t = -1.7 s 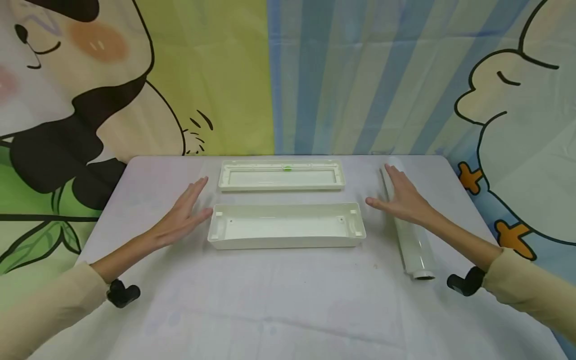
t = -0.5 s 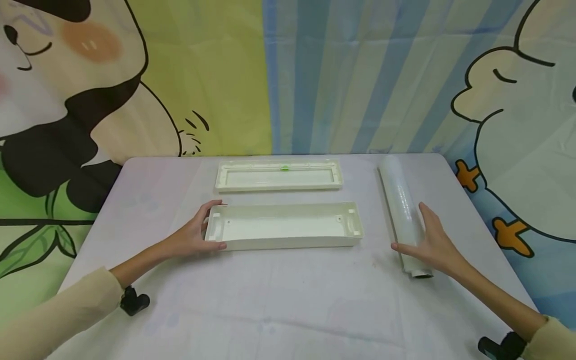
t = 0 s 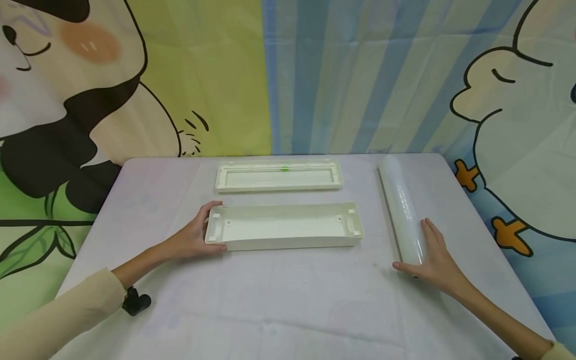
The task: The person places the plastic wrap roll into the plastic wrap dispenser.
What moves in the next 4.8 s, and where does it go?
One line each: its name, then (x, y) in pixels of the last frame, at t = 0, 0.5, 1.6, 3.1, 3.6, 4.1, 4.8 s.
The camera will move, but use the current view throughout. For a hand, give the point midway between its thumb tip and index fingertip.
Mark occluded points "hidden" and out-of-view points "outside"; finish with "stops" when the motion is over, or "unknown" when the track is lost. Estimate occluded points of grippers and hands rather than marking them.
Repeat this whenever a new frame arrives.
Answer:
plastic wrap roll: (403, 212) (403, 212) (401, 211) (426, 204) (446, 197) (403, 199) (335, 203)
right hand: (409, 242) (410, 249) (410, 248) (454, 236) (495, 215) unknown

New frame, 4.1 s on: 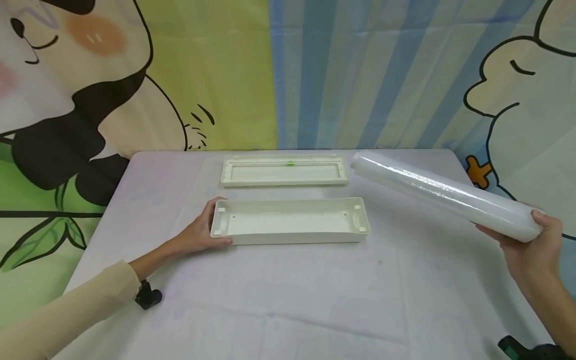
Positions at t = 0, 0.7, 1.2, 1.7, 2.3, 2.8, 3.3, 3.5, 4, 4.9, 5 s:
plastic wrap roll: (409, 197) (342, 200) (301, 207) (296, 209) (295, 212) stops

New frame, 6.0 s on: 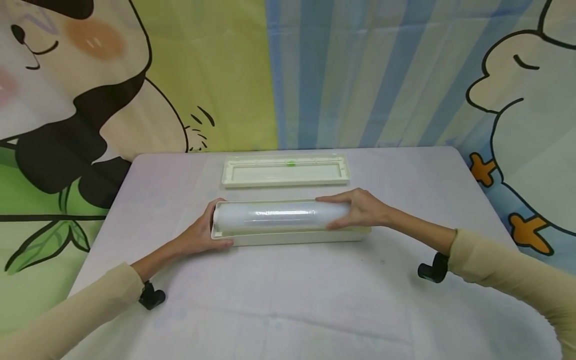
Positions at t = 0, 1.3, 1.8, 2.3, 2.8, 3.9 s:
white dispenser lid: (285, 172) (285, 172) (285, 172) (286, 171) (286, 171) (293, 183)
left hand: (227, 222) (227, 222) (226, 222) (226, 222) (226, 222) (213, 191)
right hand: (321, 215) (319, 215) (339, 165) (337, 166) (336, 168) (356, 180)

